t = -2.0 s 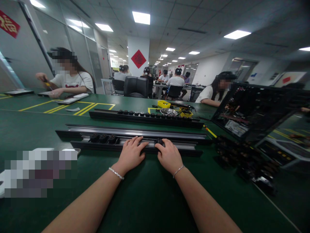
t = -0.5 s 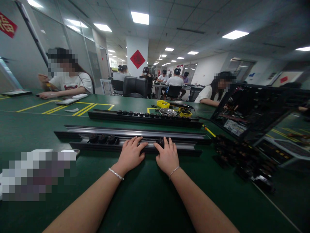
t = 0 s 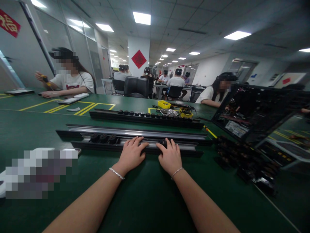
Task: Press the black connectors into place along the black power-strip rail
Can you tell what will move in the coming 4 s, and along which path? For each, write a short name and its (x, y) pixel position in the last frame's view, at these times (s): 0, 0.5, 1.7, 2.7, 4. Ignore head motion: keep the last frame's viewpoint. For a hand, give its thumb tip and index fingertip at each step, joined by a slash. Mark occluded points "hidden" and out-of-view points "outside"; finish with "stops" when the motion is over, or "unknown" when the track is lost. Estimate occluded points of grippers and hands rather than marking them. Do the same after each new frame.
black socket connector: (163, 143) (166, 143) (174, 142) (179, 144) (184, 143)
right hand: (162, 154)/(157, 144) (165, 154)/(159, 144) (171, 143)/(174, 137) (177, 144)/(177, 141) (182, 145)/(183, 140)

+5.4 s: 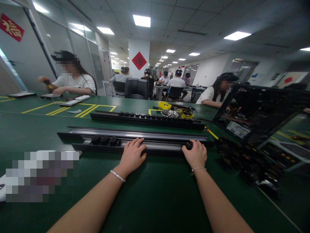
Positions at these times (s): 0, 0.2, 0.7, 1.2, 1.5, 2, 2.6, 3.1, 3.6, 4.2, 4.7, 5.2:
black socket connector: (189, 145) (190, 145) (191, 146) (193, 145) (193, 145) (195, 145) (197, 146) (197, 146) (198, 146) (199, 146) (201, 146) (203, 146)
right hand: (185, 146)/(190, 141) (186, 146)/(190, 141) (188, 147)/(191, 140) (190, 147)/(192, 140) (190, 147)/(193, 140) (192, 147)/(194, 140) (192, 146)/(197, 141) (193, 146)/(197, 141) (194, 147)/(198, 141) (196, 147)/(199, 140) (197, 147)/(200, 142) (199, 147)/(201, 142)

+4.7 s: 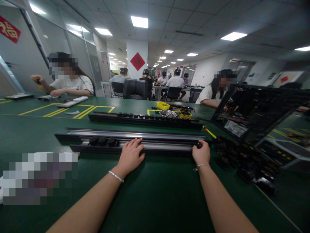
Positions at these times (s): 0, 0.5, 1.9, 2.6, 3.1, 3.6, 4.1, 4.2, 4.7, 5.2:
black socket connector: (199, 146) (201, 145) (210, 148) (211, 155) (220, 157) hidden hidden hidden hidden hidden
left hand: (143, 153)/(144, 149) (143, 153)/(144, 149) (143, 153)/(144, 149) (143, 153)/(145, 148) (143, 153)/(145, 148) (143, 153)/(145, 148) (145, 151)/(145, 146) (145, 149)/(144, 145) (126, 143)/(119, 135) (124, 145)/(120, 140)
right hand: (195, 146)/(198, 141) (197, 146)/(199, 141) (206, 148)/(208, 144) (208, 158)/(207, 154) (218, 162)/(216, 159) (223, 158)/(221, 157) (180, 146)/(180, 137) (176, 147)/(176, 140) stops

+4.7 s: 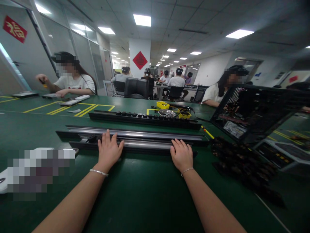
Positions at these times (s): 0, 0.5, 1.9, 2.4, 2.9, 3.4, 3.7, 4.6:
left hand: (122, 141)/(116, 133) (120, 142)/(117, 138) (119, 142)/(115, 134) (118, 142)/(113, 133) (115, 151)/(109, 137) (114, 150)/(109, 138) (115, 150)/(111, 138) (114, 151)/(112, 144)
right hand: (172, 146)/(172, 140) (172, 146)/(172, 140) (173, 147)/(174, 141) (173, 149)/(173, 142) (173, 149)/(172, 144) (172, 148)/(171, 146) stops

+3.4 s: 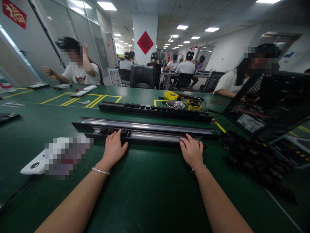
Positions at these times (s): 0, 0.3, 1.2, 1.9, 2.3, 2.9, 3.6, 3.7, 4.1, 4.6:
black socket connector: (124, 133) (126, 133) (126, 133) (127, 132) (130, 133) stops
left hand: (126, 142)/(120, 130) (126, 142)/(121, 130) (125, 142)/(123, 136) (125, 142)/(123, 136) (127, 143)/(126, 136) stops

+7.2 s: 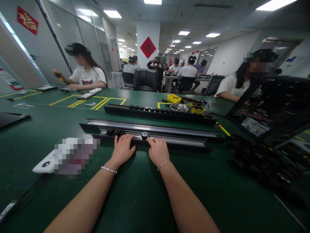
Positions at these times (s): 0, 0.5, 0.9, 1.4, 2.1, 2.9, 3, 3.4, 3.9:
black socket connector: (145, 135) (146, 135) (149, 136) (151, 136) (153, 137) (156, 137) stops
right hand: (151, 147)/(146, 139) (153, 146)/(148, 140) (158, 148)/(151, 140) (159, 148)/(153, 140) (161, 147)/(155, 141) (165, 148)/(159, 141) (165, 148)/(159, 141) (167, 150)/(160, 141) (168, 148)/(161, 141)

